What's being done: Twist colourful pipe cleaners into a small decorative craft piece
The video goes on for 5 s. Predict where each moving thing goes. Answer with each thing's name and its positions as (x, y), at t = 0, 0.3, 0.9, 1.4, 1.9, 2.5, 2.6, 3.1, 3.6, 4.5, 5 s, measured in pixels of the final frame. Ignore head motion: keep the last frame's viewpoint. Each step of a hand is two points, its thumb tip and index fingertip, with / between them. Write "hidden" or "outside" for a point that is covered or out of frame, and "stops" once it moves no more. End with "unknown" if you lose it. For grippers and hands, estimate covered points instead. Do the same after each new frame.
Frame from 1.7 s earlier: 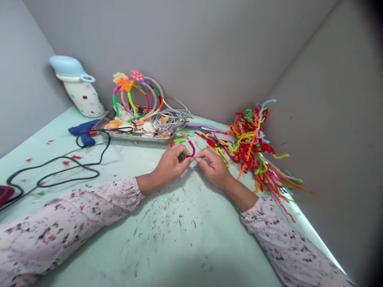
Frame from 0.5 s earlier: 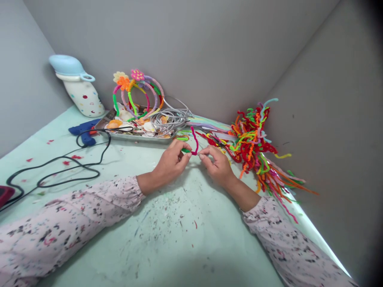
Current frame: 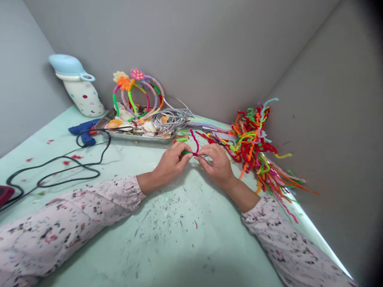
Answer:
right hand: (197, 157)/(197, 156) (198, 158)/(196, 156) (198, 158)/(196, 155) (198, 158)/(196, 155) (197, 157)/(197, 155) (196, 158)/(197, 158) (196, 159)/(198, 158) (200, 156)/(198, 158) (201, 155)/(199, 160) (201, 155)/(200, 162) (200, 154)/(201, 163)

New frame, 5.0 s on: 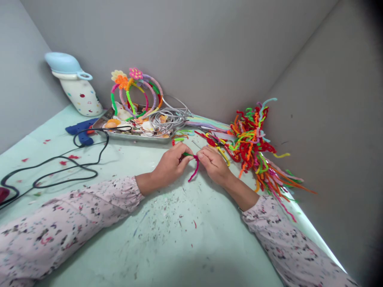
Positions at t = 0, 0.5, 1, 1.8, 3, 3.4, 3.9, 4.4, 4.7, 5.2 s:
right hand: (199, 154)/(200, 163) (199, 154)/(202, 164) (199, 153)/(205, 164) (202, 157)/(197, 153) (196, 158)/(195, 157) (195, 159)/(195, 159) (196, 158)/(195, 158) (195, 159)/(197, 160) (197, 158)/(196, 157) (198, 157)/(195, 157)

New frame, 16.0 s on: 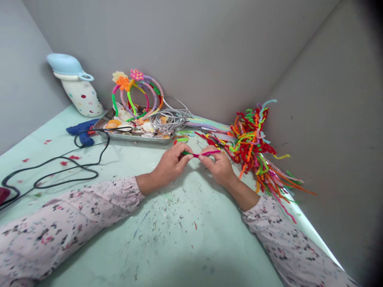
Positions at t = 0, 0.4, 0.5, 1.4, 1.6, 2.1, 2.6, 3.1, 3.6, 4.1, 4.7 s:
right hand: (200, 156)/(199, 159) (200, 155)/(200, 161) (201, 155)/(200, 161) (200, 156)/(202, 162) (200, 155)/(203, 163) (200, 155)/(204, 164) (199, 157)/(205, 166) (202, 153)/(202, 158) stops

